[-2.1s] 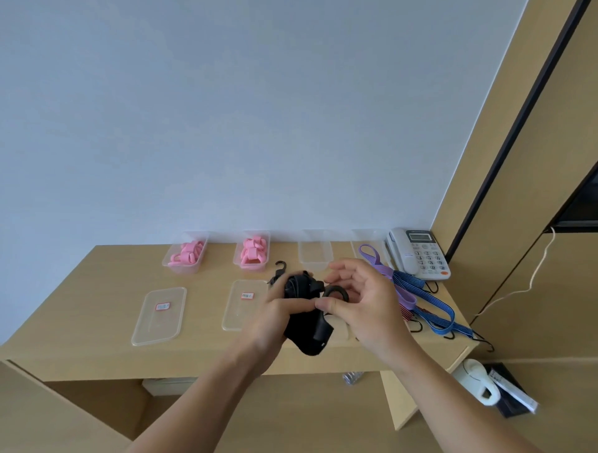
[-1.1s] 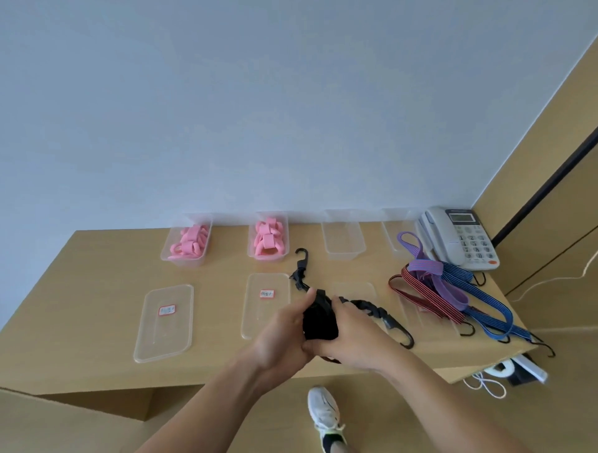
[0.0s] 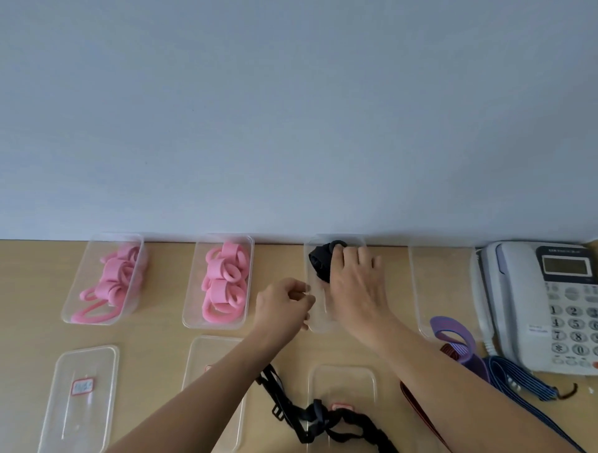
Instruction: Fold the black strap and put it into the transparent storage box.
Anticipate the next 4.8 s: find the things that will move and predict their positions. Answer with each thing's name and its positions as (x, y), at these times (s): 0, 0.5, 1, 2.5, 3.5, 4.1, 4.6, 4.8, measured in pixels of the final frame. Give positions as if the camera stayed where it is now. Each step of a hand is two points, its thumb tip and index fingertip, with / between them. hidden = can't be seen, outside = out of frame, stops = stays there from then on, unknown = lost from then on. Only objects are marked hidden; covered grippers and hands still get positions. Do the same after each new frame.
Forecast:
black strap with hooks: (326, 260) (328, 264) (341, 266) (341, 266) (341, 266) (341, 266) hidden hidden
left hand: (305, 298)/(308, 293) (304, 298)/(300, 287) (334, 452)/(330, 389) unknown
right hand: (329, 286)/(345, 254) (318, 284)/(341, 256) (353, 444)/(371, 419) unknown

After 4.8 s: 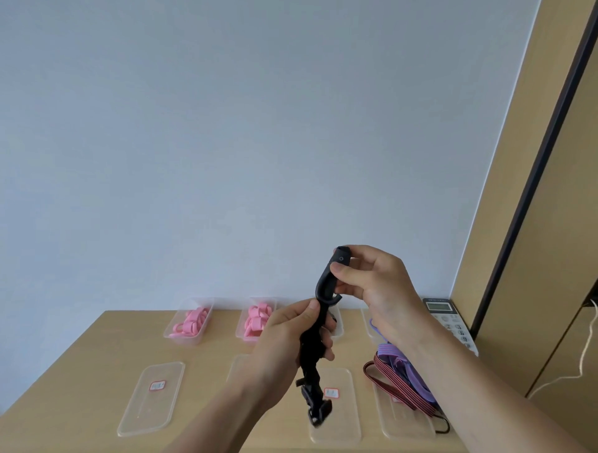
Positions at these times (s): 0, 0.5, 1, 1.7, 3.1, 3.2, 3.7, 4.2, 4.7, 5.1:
black strap with hooks: (317, 332) (319, 346) (313, 333) (329, 321) (323, 339) (324, 340) (322, 333) (310, 344) (260, 361) (264, 361)
left hand: (320, 300)/(336, 319) (306, 292)/(334, 299) (314, 289)/(327, 299) (313, 293)/(342, 305) (312, 290)/(328, 302) (320, 298)/(333, 308) (325, 304)/(335, 319) (299, 316)/(330, 337) (279, 337)/(281, 349) (256, 322)/(276, 338)
right hand: (331, 266)/(332, 255) (325, 298)/(328, 280) (318, 312)/(317, 298) (336, 287)/(333, 293) (324, 326)/(321, 316) (325, 322)/(324, 312) (317, 328)/(319, 303) (309, 341)/(304, 311) (264, 376)/(269, 356) (258, 374)/(269, 355)

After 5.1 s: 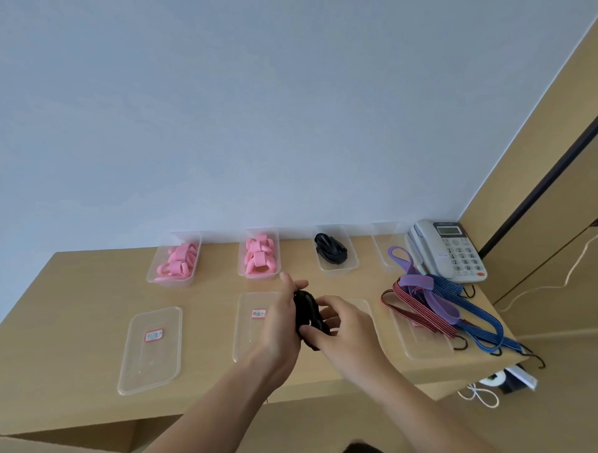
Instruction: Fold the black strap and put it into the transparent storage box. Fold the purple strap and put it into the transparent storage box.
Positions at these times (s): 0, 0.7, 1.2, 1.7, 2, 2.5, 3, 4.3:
black strap with hooks: (309, 318) (333, 253) (325, 260) (325, 262) (323, 262) (333, 257) stops
purple striped strap: (420, 285) (420, 285) (420, 285) (420, 285) (420, 285) (420, 285) (420, 285) (429, 263)
red striped strap: (418, 310) (418, 310) (418, 310) (418, 310) (418, 310) (418, 310) (418, 310) (398, 316)
left hand: (288, 270)/(310, 284) (320, 254)/(317, 258) (316, 267)/(315, 268) (315, 267)/(314, 269) (316, 265)/(315, 268) (319, 263)/(314, 260) (380, 321)/(377, 311) (427, 319)/(410, 311)
right hand: (300, 331)/(308, 307) (339, 251)/(342, 249) (331, 262)/(330, 255) (339, 257)/(334, 260) (331, 259)/(330, 261) (344, 262)/(346, 259) (417, 337)/(422, 335) (432, 288)/(443, 290)

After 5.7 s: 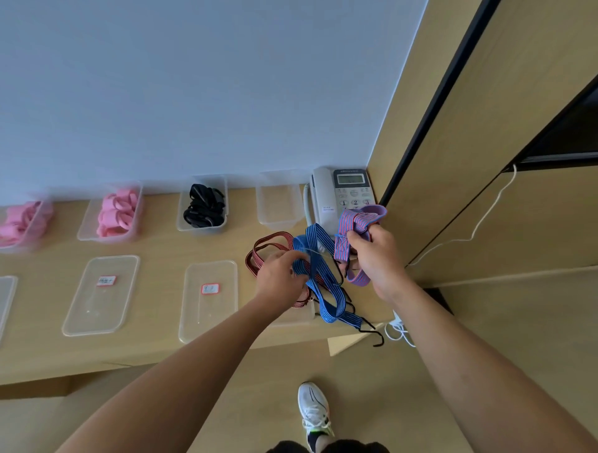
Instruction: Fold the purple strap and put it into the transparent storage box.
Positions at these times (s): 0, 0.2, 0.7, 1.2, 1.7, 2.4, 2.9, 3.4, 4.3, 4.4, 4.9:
purple striped strap: (355, 235) (359, 235) (366, 265) (299, 427) outside outside outside (317, 444) (319, 410) (319, 411) (320, 433)
left hand: (306, 277)/(307, 257) (301, 279)/(300, 256) (333, 306)/(321, 233) (255, 360)/(284, 337) (224, 395)/(232, 437) (277, 408)/(280, 402) (222, 430)/(312, 387) (308, 413)/(339, 369) (306, 390)/(329, 383) (306, 387)/(325, 383) (297, 383)/(336, 382)
right hand: (350, 234)/(348, 239) (356, 232)/(353, 238) (359, 248)/(349, 255) (284, 403)/(278, 405) outside (256, 438)/(248, 436) (313, 383)/(287, 394) (344, 384)/(313, 380) (319, 387)/(323, 394) (321, 394)/(328, 416) (332, 409)/(330, 423)

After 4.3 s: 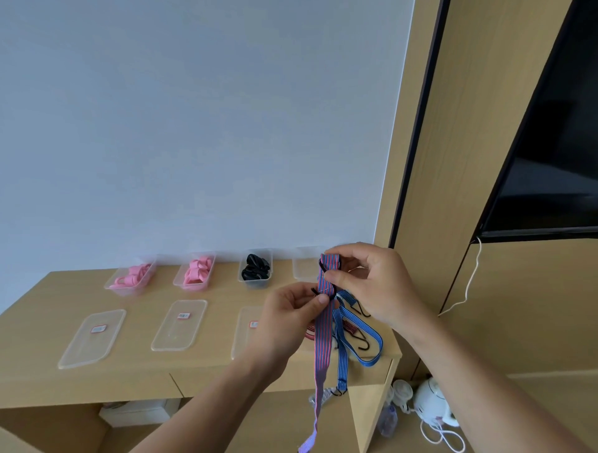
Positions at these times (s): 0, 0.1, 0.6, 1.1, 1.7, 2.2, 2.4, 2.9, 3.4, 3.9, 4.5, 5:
purple striped strap: (326, 294) (326, 294) (327, 308) (321, 308) (318, 305) (317, 301) (318, 305) (313, 307) (317, 305) (328, 302) (325, 316) (320, 315)
left hand: (321, 297)/(332, 295) (321, 296)/(330, 296) (317, 278)/(334, 289) (317, 292)/(330, 298) (315, 283)/(327, 309) (305, 277)/(329, 313) (308, 277)/(331, 307) (311, 288)/(320, 300) (315, 287)/(321, 286) (310, 288)/(333, 321) (319, 286)/(335, 306) (318, 303)/(329, 300)
right hand: (325, 273)/(324, 256) (326, 275)/(325, 258) (332, 299)/(329, 287) (323, 314)/(323, 307) (320, 294)/(316, 285) (320, 290)/(318, 277) (324, 292)/(320, 282) (334, 300)/(317, 296) (315, 300)/(314, 282) (328, 292)/(322, 272) (337, 311)/(329, 298) (342, 313)/(327, 306)

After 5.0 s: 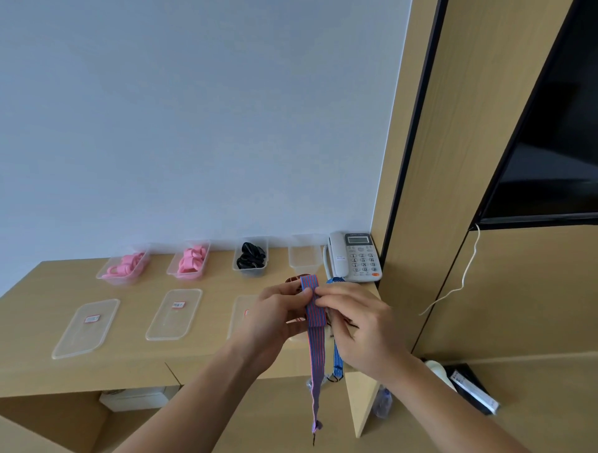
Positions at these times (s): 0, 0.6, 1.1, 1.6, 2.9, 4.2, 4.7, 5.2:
purple striped strap: (314, 306) (320, 300) (320, 298) (313, 308) (324, 291) (321, 299) (323, 295) (325, 309)
left hand: (313, 294)/(324, 291) (319, 284)/(331, 312) (308, 271)/(331, 297) (311, 293)/(319, 288) (320, 281)/(336, 310) (320, 280)/(330, 287) (310, 269)/(334, 303) (323, 281)/(335, 294)
right hand: (337, 304)/(321, 297) (322, 287)/(319, 277) (324, 292)/(321, 276) (332, 310)/(318, 306) (325, 288)/(324, 265) (321, 293)/(315, 277) (322, 296)/(324, 265) (331, 306)/(324, 283)

